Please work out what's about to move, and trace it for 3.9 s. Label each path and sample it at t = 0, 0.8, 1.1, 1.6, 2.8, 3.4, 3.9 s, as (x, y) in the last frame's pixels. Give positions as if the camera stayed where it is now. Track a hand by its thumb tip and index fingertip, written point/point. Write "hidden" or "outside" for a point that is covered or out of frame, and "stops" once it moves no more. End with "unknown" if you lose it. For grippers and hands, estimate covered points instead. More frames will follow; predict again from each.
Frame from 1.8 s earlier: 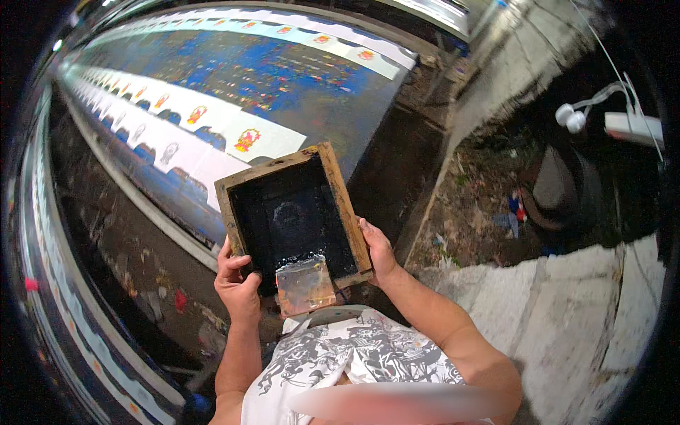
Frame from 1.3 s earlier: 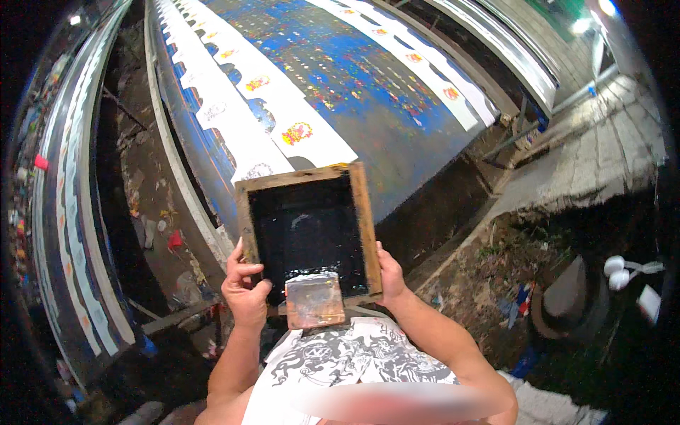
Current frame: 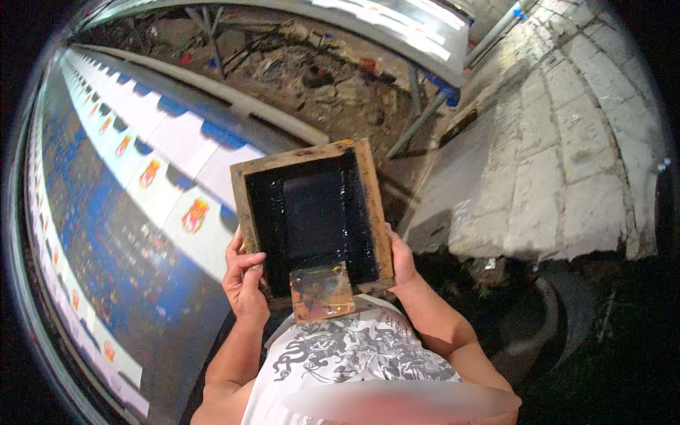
wooden screen printing frame with black ink: (313, 221) (347, 90) (331, 83) (315, 86) (303, 134) (297, 136) (296, 123)
paint-stained wooden squeegee: (322, 292) (377, 128) (374, 109) (364, 91) (344, 81) (329, 82) (262, 139)
left hand: (259, 266)/(261, 260) (330, 107)/(331, 101) (339, 100)/(337, 97) (356, 112)/(345, 111) (357, 148)/(351, 152) (359, 147)/(353, 152) (348, 149)/(341, 155)
right hand: (389, 227)/(366, 224) (391, 93)/(376, 96) (361, 78)/(349, 85) (315, 54)/(307, 59) (336, 67)/(333, 70) (317, 67)/(324, 86) (253, 113)/(262, 142)

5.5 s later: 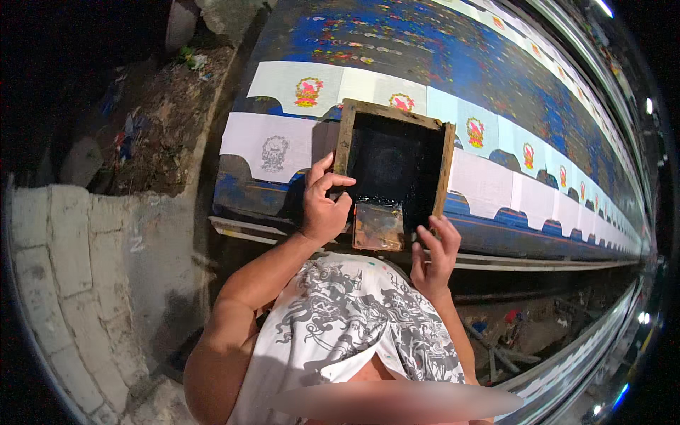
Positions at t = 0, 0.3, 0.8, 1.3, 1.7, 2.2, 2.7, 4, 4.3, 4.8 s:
wooden screen printing frame with black ink: (391, 174) (393, 169) (394, 173) (396, 174) (395, 173) (402, 168) (475, 188) (481, 192) (479, 189) (476, 186)
paint-stained wooden squeegee: (378, 227) (381, 223) (403, 186) (406, 140) (387, 206) (388, 220) (465, 232) (491, 162) (484, 201) (478, 231)
left hand: (342, 193)/(348, 183) (347, 188)/(352, 179) (349, 186)/(352, 177) (348, 184)/(351, 171) (349, 182)/(350, 164) (346, 184)/(353, 170) (433, 203)/(445, 193) (444, 200)/(451, 183) stops
right hand: (414, 242)/(418, 228) (386, 246)/(381, 223) (415, 185)/(407, 177) (420, 147)/(406, 133) (396, 218)/(386, 200) (427, 231)/(440, 214) (490, 243)/(499, 229) (503, 169)/(493, 156) (494, 211)/(485, 194) (476, 254)/(481, 234)

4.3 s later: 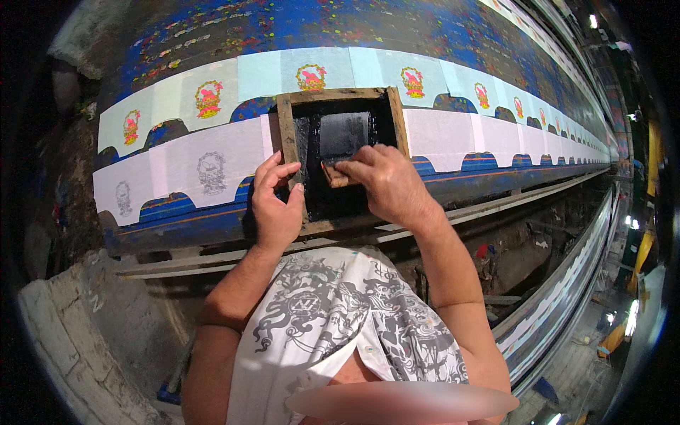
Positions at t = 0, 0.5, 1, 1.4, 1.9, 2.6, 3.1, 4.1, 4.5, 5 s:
wooden screen printing frame with black ink: (344, 157) (343, 154) (417, 144) (442, 157) (436, 154) (434, 164) (429, 171) (474, 158) (495, 157) (491, 153)
paint-stained wooden squeegee: (346, 173) (347, 215) (417, 204) (446, 202) (453, 197) (445, 161) (438, 218) (473, 201) (496, 194) (502, 190)
left hand: (296, 187)/(295, 164) (296, 188)/(295, 163) (369, 182)/(380, 168) (402, 182)/(410, 170) (403, 179)/(407, 169) (404, 182)/(408, 166) (400, 185)/(403, 168) (440, 180)/(449, 170) (469, 176)/(477, 167) (468, 172)/(475, 165)
right hand: (368, 180)/(343, 164) (356, 243)/(352, 217) (450, 206)/(458, 187) (472, 210)/(478, 195) (461, 202)/(452, 194) (455, 168)/(443, 158) (445, 230)/(436, 218) (494, 204)/(500, 191) (512, 199)/(518, 188) (503, 199)/(503, 188)

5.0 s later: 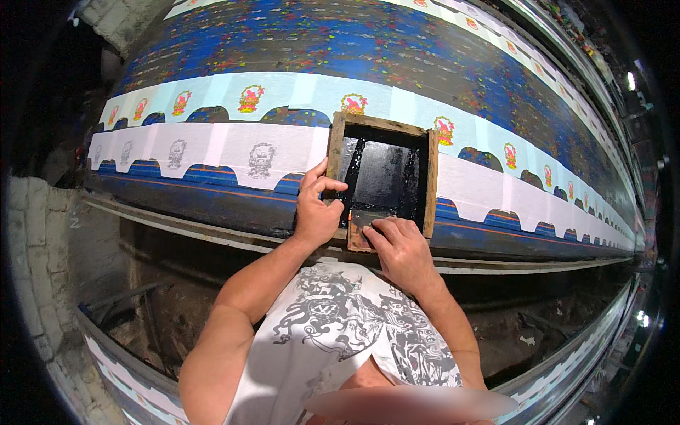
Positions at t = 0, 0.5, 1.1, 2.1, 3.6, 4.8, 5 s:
wooden screen printing frame with black ink: (380, 181) (381, 184) (379, 187) (407, 183) (474, 204) (500, 206) (521, 213)
paint-stained wooden squeegee: (372, 231) (384, 200) (388, 154) (395, 237) (484, 169) (490, 250) (513, 251)
left hand: (335, 200)/(343, 190) (335, 205)/(343, 193) (333, 208)/(340, 195) (351, 203)/(363, 191) (437, 216)/(444, 199) (459, 219)/(471, 205) (490, 223)/(501, 213)
right hand: (378, 246)/(369, 227) (405, 202)/(389, 192) (405, 161)/(388, 146) (437, 246)/(446, 228) (497, 180)/(485, 168) (512, 258)/(521, 241) (528, 261)/(537, 245)

